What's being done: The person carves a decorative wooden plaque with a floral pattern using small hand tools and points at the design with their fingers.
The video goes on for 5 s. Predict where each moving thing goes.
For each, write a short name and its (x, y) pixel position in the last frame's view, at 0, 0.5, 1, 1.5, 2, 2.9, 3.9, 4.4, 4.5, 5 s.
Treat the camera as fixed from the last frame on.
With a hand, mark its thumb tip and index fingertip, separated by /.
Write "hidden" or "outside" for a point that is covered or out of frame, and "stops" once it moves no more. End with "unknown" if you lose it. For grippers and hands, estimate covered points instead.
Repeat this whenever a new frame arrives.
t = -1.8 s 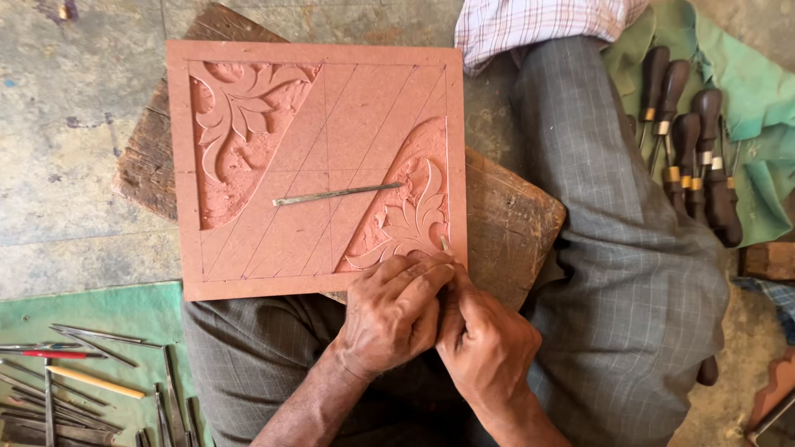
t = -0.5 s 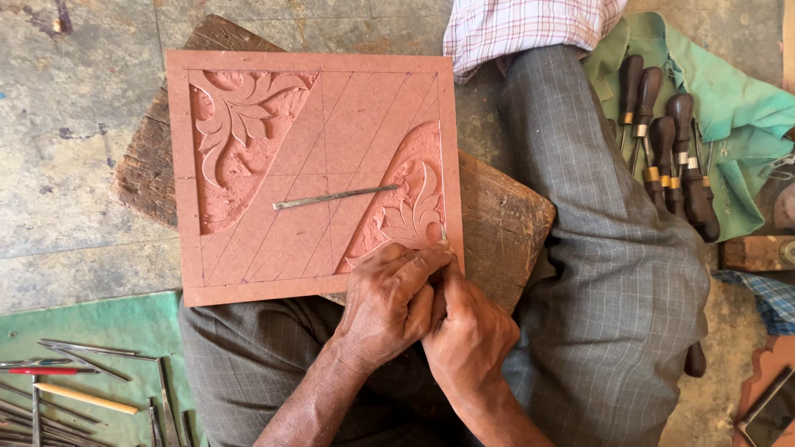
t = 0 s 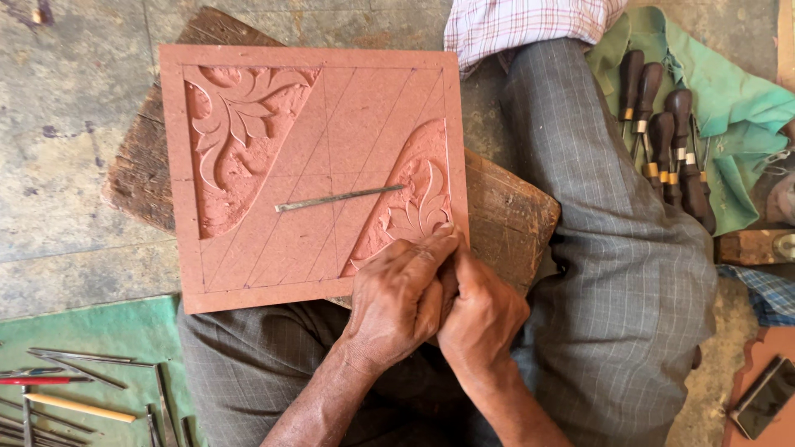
slim flat-tipped steel chisel: (450, 228) (470, 252) (452, 237) (451, 232) (452, 235) (451, 234) (451, 229) (451, 229) (451, 227) (452, 221)
left hand: (433, 274)/(445, 236) (429, 245)/(437, 198) (438, 281)/(454, 245) (446, 273)/(455, 239) (441, 274)/(452, 240) (438, 273)/(452, 242) (437, 269)/(452, 238) (445, 266)/(453, 233) (444, 267)/(453, 234) (434, 261)/(451, 223)
right hand: (447, 259)/(453, 230) (476, 283)/(481, 253) (459, 274)/(458, 251) (456, 271)/(457, 250) (453, 276)/(453, 253) (454, 278)/(455, 256) (453, 275)/(454, 251) (456, 268)/(452, 248) (455, 268)/(453, 247) (455, 258)/(455, 237)

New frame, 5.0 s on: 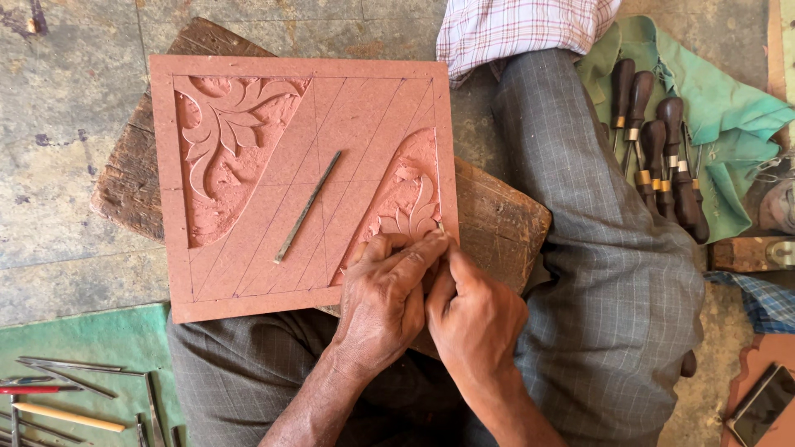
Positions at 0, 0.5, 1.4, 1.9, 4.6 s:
slim flat-tipped steel chisel: (442, 230) (475, 220) (513, 185) (438, 280) (304, 284)
dark pointed steel chisel: (72, 364) (72, 364) (72, 364) (72, 364) (75, 382)
left hand: (423, 270)/(440, 233) (429, 269)/(452, 221) (434, 221)/(431, 198) (382, 309)/(373, 308) (49, 373)/(39, 390)
right hand: (446, 266)/(446, 246) (480, 258)/(487, 228) (509, 235)/(520, 202) (451, 311)/(454, 277) (400, 352)/(398, 335)

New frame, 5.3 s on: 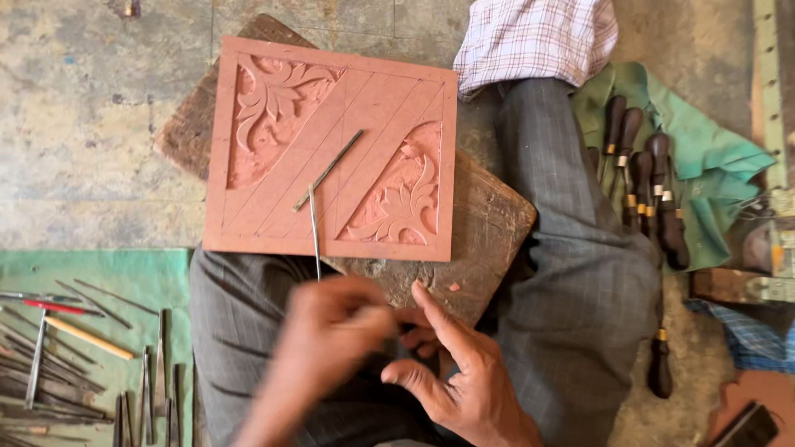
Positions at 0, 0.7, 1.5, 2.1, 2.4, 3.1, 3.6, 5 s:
dark pointed steel chisel: (255, 263) (441, 204) (440, 203) (440, 201) (440, 200) (441, 194) (441, 198) (442, 204)
left hand: (374, 314)/(380, 316) (445, 222)/(442, 230) (438, 214)/(438, 226) (439, 211)/(441, 223) (437, 212)/(439, 222) (439, 204)/(442, 216) (441, 210)/(439, 226) (442, 215)/(441, 224)
right hand: (397, 361)/(424, 285) (451, 242)/(454, 229) (444, 236)/(444, 230) (443, 233)/(445, 228) (440, 230)/(443, 226) (439, 223)/(442, 220) (443, 230)/(444, 240) (446, 232)/(446, 229)

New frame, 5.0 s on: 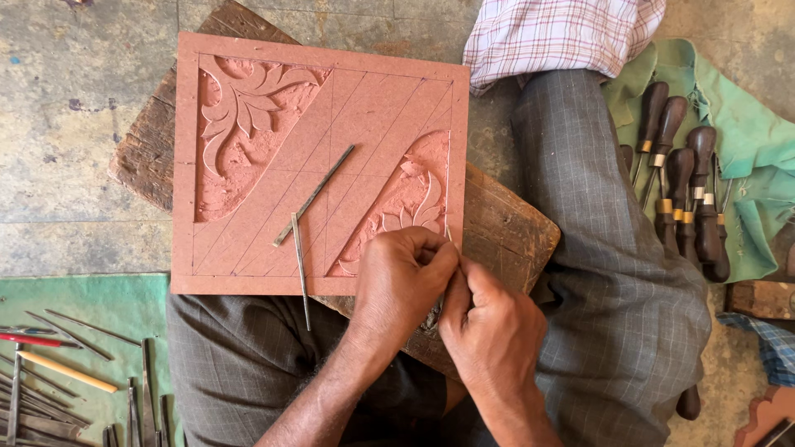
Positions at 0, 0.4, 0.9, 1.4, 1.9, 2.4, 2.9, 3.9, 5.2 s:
slim flat-tipped steel chisel: (302, 271) (302, 271) (302, 271) (302, 271) (302, 271) (302, 271) (305, 275) (460, 272) (443, 280)
dark pointed steel chisel: (450, 236) (449, 233) (447, 252) (446, 236) (453, 262) (353, 216) (378, 215) stops
left hand: (449, 246)/(448, 255) (441, 238)/(440, 237) (402, 214)/(389, 212) outside (340, 438)/(330, 414) (141, 293)/(122, 295) (188, 261)/(165, 260) (423, 358)/(368, 316) (435, 285)/(363, 287)
right hand: (454, 265)/(454, 260) (455, 246)/(456, 238) (452, 273)/(451, 262) (456, 260)/(456, 245) (470, 269)/(471, 261) (364, 199)/(368, 197) (295, 281)/(313, 265) (484, 290)/(465, 262) (475, 296)/(454, 276)

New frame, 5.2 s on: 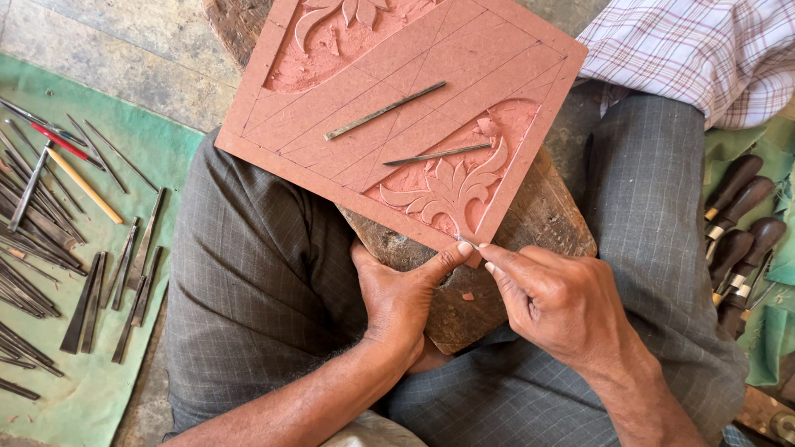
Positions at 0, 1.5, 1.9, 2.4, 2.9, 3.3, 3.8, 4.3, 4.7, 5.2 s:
slim flat-tipped steel chisel: (472, 245) (462, 240) (460, 239) (498, 216) (461, 244) (460, 240) (460, 244) (460, 242) (459, 229) (461, 243)
left hand: (462, 246)/(387, 224) (456, 245)/(390, 226) (451, 243)/(392, 227) (445, 235)/(386, 224) (459, 252)/(393, 229) (453, 244)/(393, 226) stops
right hand: (496, 271)/(484, 245) (489, 268)/(473, 243) (475, 258)/(467, 236) (500, 252)/(495, 230) (477, 271)/(476, 252) (472, 260)/(468, 242) (470, 270)/(471, 255) (469, 263)/(469, 252) (477, 244)/(471, 229) (483, 271)/(478, 253)

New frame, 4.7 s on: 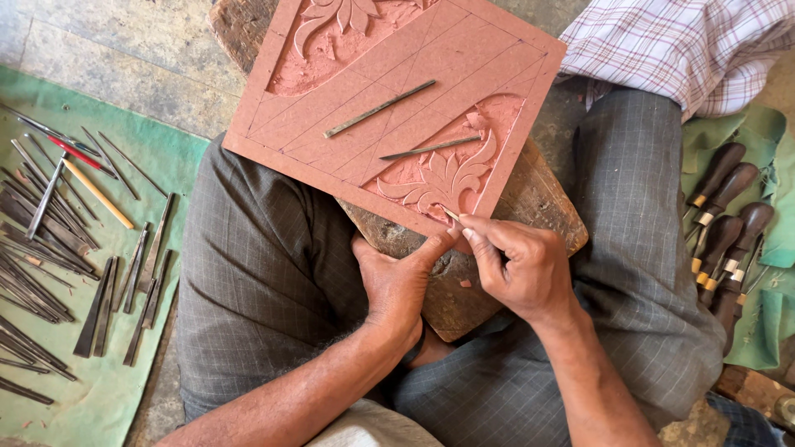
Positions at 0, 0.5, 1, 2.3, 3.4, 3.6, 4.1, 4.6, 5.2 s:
left hand: (449, 232)/(388, 220) (453, 233)/(387, 219) (451, 232)/(387, 220) (443, 226)/(389, 220) (443, 228)/(390, 220) (451, 234)/(388, 221) (441, 228)/(389, 221) (398, 212)/(384, 222) (438, 236)/(385, 221)
right hand: (471, 229)/(465, 216) (477, 255)/(472, 238) (468, 245)/(464, 228) (463, 237)/(457, 220) (463, 237)/(456, 222) (472, 244)/(464, 229) (464, 237)/(454, 221) (483, 239)/(474, 223) (480, 248)/(474, 228)

